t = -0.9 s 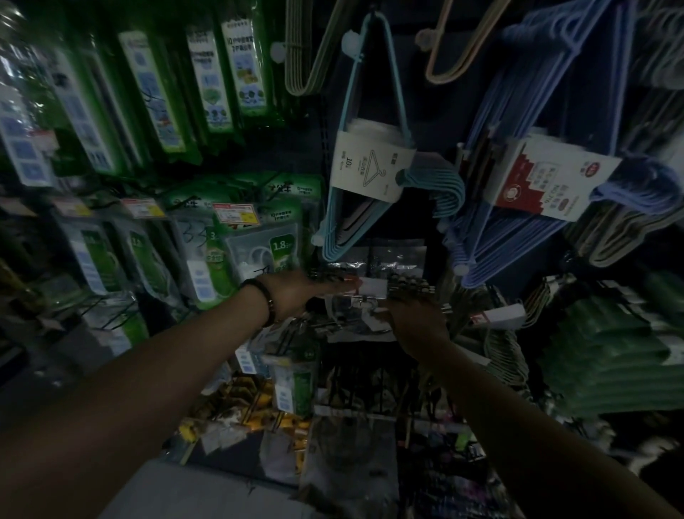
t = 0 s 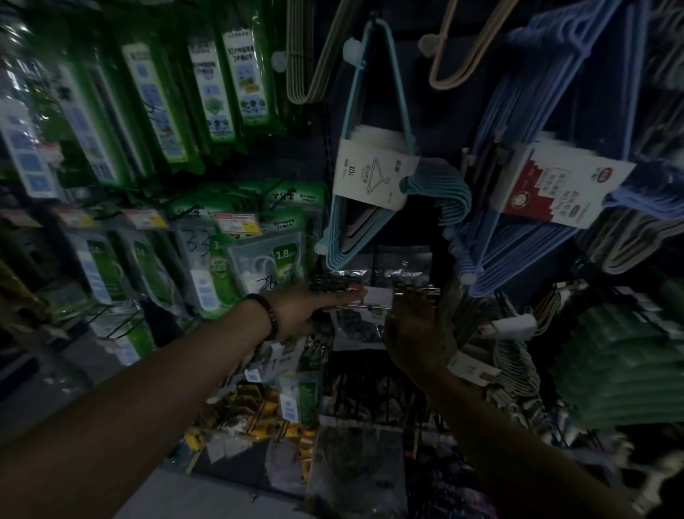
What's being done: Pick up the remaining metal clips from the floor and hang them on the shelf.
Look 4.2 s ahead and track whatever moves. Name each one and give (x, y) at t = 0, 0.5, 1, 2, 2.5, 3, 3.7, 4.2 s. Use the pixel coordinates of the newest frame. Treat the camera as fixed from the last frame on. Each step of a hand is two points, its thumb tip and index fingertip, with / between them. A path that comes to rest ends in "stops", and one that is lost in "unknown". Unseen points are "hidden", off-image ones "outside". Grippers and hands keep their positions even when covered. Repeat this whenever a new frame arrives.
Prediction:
metal clip hanger pack with card label: (283, 353) (293, 364) (305, 386) (369, 322) (368, 315) (371, 310) stops
left hand: (313, 321)/(361, 286) (321, 336)/(361, 292) (334, 348)/(363, 299) (325, 319)/(360, 283) (334, 330)/(355, 285) outside outside outside
right hand: (392, 319)/(396, 305) (316, 367)/(312, 344) (333, 377)/(333, 375) (396, 341)/(399, 321) (389, 321)/(400, 297) outside/(283, 507) outside outside

